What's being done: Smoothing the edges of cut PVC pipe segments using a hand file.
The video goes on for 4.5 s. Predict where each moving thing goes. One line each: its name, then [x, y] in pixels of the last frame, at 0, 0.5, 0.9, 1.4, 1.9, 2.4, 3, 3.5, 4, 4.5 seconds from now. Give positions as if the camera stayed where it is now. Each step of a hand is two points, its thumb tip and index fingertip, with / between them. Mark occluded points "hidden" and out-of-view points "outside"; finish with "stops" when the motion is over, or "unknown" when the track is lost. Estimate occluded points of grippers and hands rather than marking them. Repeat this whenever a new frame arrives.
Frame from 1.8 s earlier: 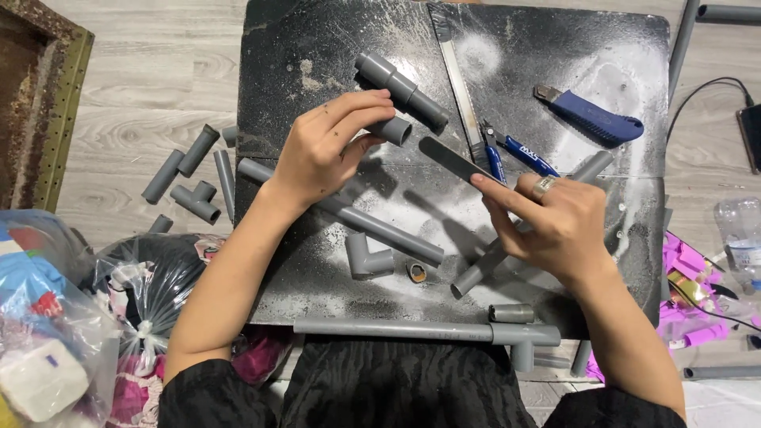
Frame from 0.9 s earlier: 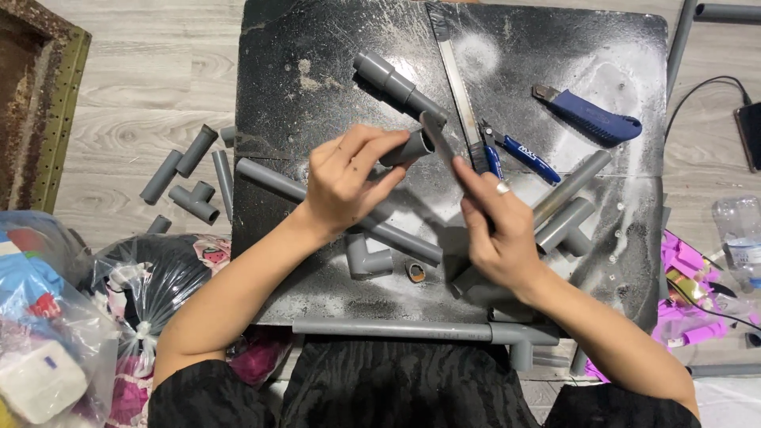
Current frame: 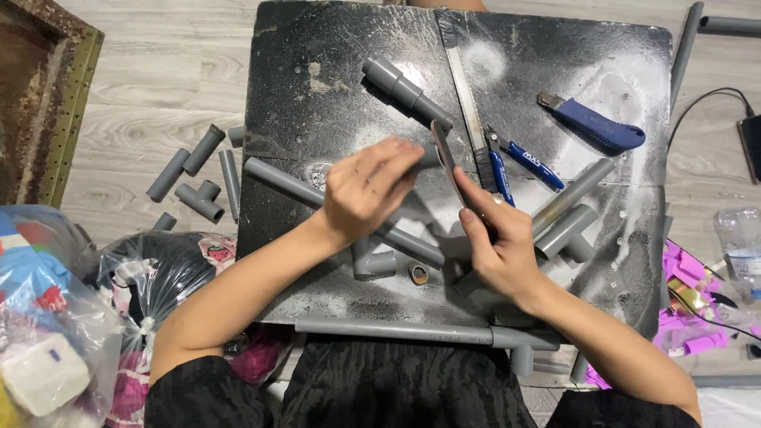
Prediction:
short gray PVC pipe: [424, 157] [429, 151] [409, 143] [416, 150] [412, 146] [418, 141] [436, 170] [421, 156] [421, 168] [426, 172]
flat dark hand file: [453, 174] [446, 175] [469, 164] [453, 171] [476, 152] [468, 162] [467, 148] [481, 156] [454, 171] [457, 175]
left hand: [417, 160]/[420, 150] [419, 159]/[420, 145] [410, 148]/[404, 133] [412, 159]/[411, 144] [422, 151]/[412, 127] [415, 146]/[418, 122] [432, 166]/[437, 157] [413, 149]/[418, 149] [411, 159]/[417, 167] [422, 172]/[423, 179]
right hand: [465, 211]/[456, 173] [455, 210]/[447, 173] [480, 204]/[474, 160] [469, 207]/[453, 164] [495, 186]/[483, 144] [483, 200]/[474, 158] [484, 186]/[472, 147] [494, 198]/[486, 155] [474, 206]/[459, 164] [473, 212]/[460, 169]

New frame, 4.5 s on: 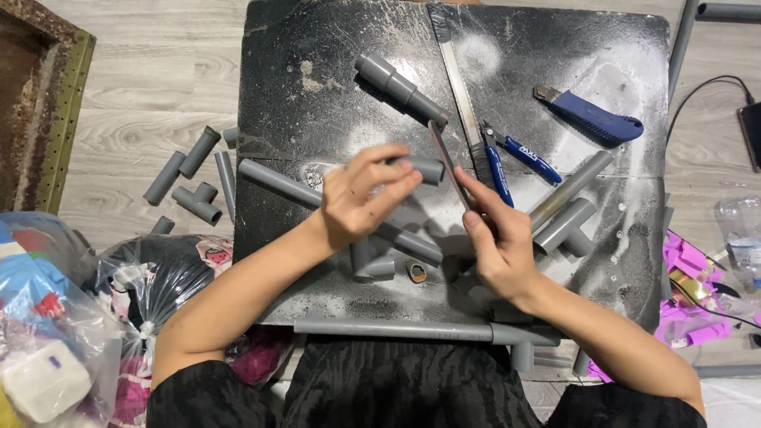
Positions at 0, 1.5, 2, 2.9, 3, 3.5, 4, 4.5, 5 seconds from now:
short gray PVC pipe: [423, 170] [446, 187] [454, 198] [448, 194] [452, 195] [455, 201] [454, 198] [457, 204] [455, 196]
flat dark hand file: [454, 172] [527, 176] [526, 178] [519, 183] [513, 192] [526, 171] [512, 185] [498, 179] [517, 168]
left hand: [419, 171]/[420, 177] [436, 178]/[441, 182] [441, 190]/[449, 191] [436, 182]/[445, 185] [437, 186]/[445, 188] [440, 191]/[450, 192] [440, 187]/[449, 188] [451, 205]/[451, 207] [439, 191]/[444, 197]
right hand: [471, 210]/[458, 166] [469, 190]/[472, 180] [478, 193]/[479, 191] [471, 191]/[468, 183] [466, 188]/[469, 183] [480, 197]/[478, 192] [476, 196]/[477, 185] [473, 202]/[476, 200] [481, 202]/[487, 193]

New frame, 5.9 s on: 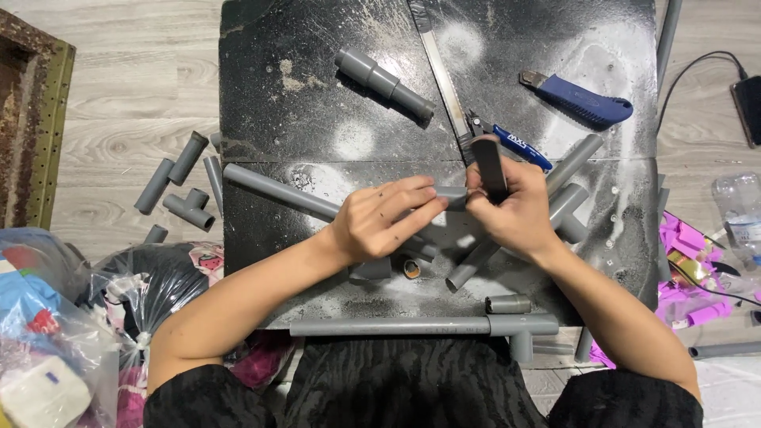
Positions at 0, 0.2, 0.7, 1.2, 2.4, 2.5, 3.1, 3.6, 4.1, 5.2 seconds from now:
short gray PVC pipe: [448, 197] [450, 197] [444, 194] [447, 196] [448, 195] [448, 194] [410, 145] [380, 124] [389, 138] [387, 135]
flat dark hand file: [490, 170] [509, 153] [527, 139] [521, 156] [481, 159] [475, 159] [469, 135] [447, 162] [462, 146] [468, 150]
left hand: [441, 226]/[437, 204] [437, 194]/[439, 196] [430, 190]/[433, 192] [433, 201]/[434, 202] [436, 202]/[440, 201] [435, 201]/[439, 200] [415, 152]/[412, 120] [390, 124]/[383, 97] [397, 138]/[387, 126] [391, 133]/[388, 119]
right hand: [470, 194]/[471, 194] [476, 191]/[476, 192] [477, 186]/[480, 189] [470, 194]/[472, 187] [471, 192]/[470, 192] [470, 190]/[469, 190] [487, 163]/[472, 129] [458, 188]/[441, 163] [469, 183]/[461, 145] [493, 176]/[470, 153]

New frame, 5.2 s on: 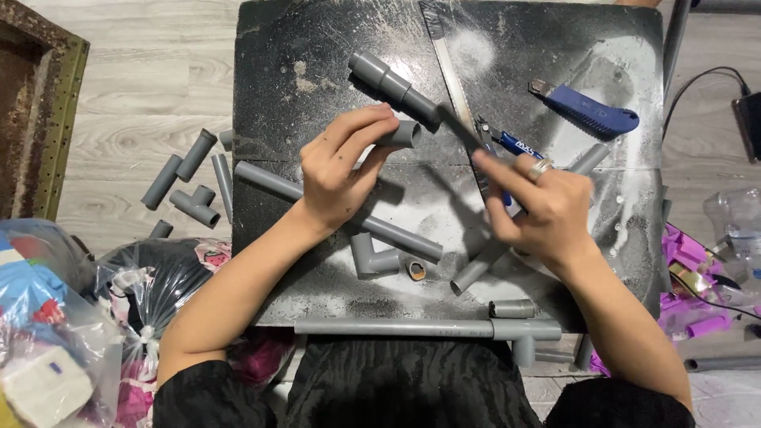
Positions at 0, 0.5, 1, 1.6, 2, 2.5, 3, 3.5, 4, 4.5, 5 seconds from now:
short gray PVC pipe: [397, 134] [395, 136] [398, 147] [428, 171] [430, 164] [423, 154] [412, 149] [409, 154] [420, 168] [404, 145] [442, 176]
flat dark hand file: [476, 152] [467, 164] [450, 163] [473, 148] [453, 155] [453, 156] [450, 160] [451, 162] [484, 130] [451, 165] [457, 154]
left hand: [400, 133]/[398, 119] [403, 134]/[397, 117] [408, 147]/[400, 130] [427, 172]/[427, 158] [424, 167]/[430, 150] [425, 161]/[430, 138] [421, 153]/[420, 130] [424, 154]/[422, 136] [426, 175]/[428, 151] [413, 145]/[409, 127] [437, 180]/[443, 165]
right hand: [499, 179]/[477, 155] [489, 188]/[464, 166] [472, 195]/[454, 158] [490, 170]/[475, 131] [465, 194]/[456, 152] [465, 193]/[456, 154] [458, 197]/[449, 157] [464, 199]/[453, 164] [496, 171]/[490, 131] [461, 203]/[455, 161] [479, 197]/[466, 157]

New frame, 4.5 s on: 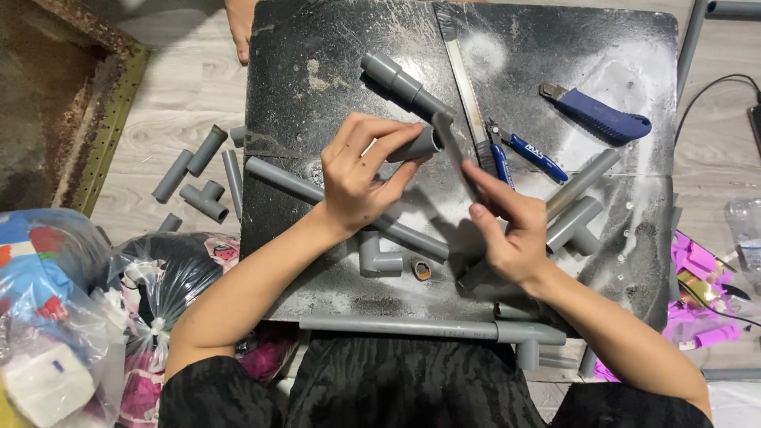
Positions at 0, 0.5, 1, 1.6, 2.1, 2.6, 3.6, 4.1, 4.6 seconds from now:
short gray PVC pipe: [414, 145] [451, 177] [456, 192] [415, 138] [420, 150] [394, 144] [396, 151] [397, 154] [424, 158]
flat dark hand file: [461, 166] [467, 155] [461, 153] [473, 148] [473, 162] [465, 177] [467, 163] stops
left hand: [423, 145]/[420, 127] [446, 180]/[454, 165] [448, 197]/[456, 176] [427, 146]/[420, 116] [413, 151]/[439, 126] [378, 123]/[409, 132] [383, 129]/[408, 141] [387, 129]/[412, 147] [429, 164]/[435, 142]
right hand: [471, 205]/[465, 162] [489, 199]/[476, 159] [484, 195]/[470, 156] [484, 191]/[479, 146] [482, 204]/[477, 160] [477, 204]/[464, 177] [484, 189]/[470, 166] [487, 186]/[471, 167] [473, 199]/[466, 161]

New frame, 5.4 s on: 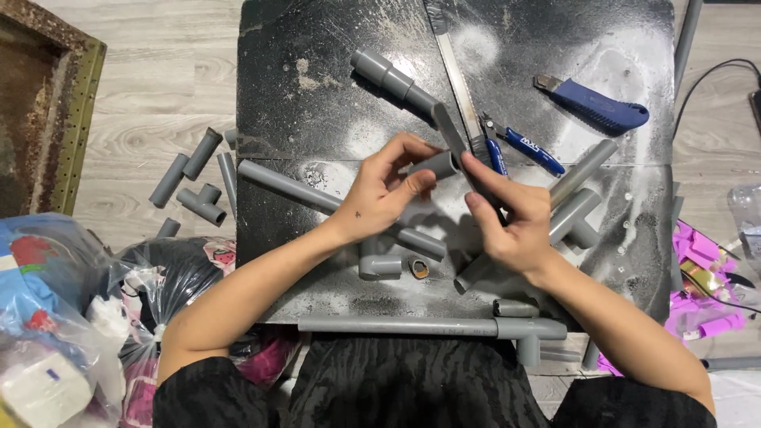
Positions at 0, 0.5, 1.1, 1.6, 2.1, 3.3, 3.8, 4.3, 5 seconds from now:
short gray PVC pipe: [433, 168] [446, 180] [431, 168] [428, 165] [446, 177] [441, 179] [445, 177] [443, 175] [448, 185]
flat dark hand file: [463, 156] [478, 127] [468, 139] [454, 162] [473, 143] [459, 166] [468, 159] [481, 148] [474, 151]
left hand: [433, 169]/[437, 155] [438, 172]/[455, 160] [415, 155]/[443, 136] [429, 159]/[430, 129] [439, 178]/[441, 152] [445, 175]/[443, 149] [446, 181]/[444, 161] [444, 182]/[442, 159] [449, 188]/[447, 168]
right hand: [466, 194]/[462, 156] [488, 166]/[484, 120] [482, 174]/[474, 129] [462, 203]/[451, 161] [474, 188]/[470, 145] [458, 205]/[450, 164] [471, 201]/[465, 158] [484, 195]/[476, 151] [478, 197]/[472, 148]

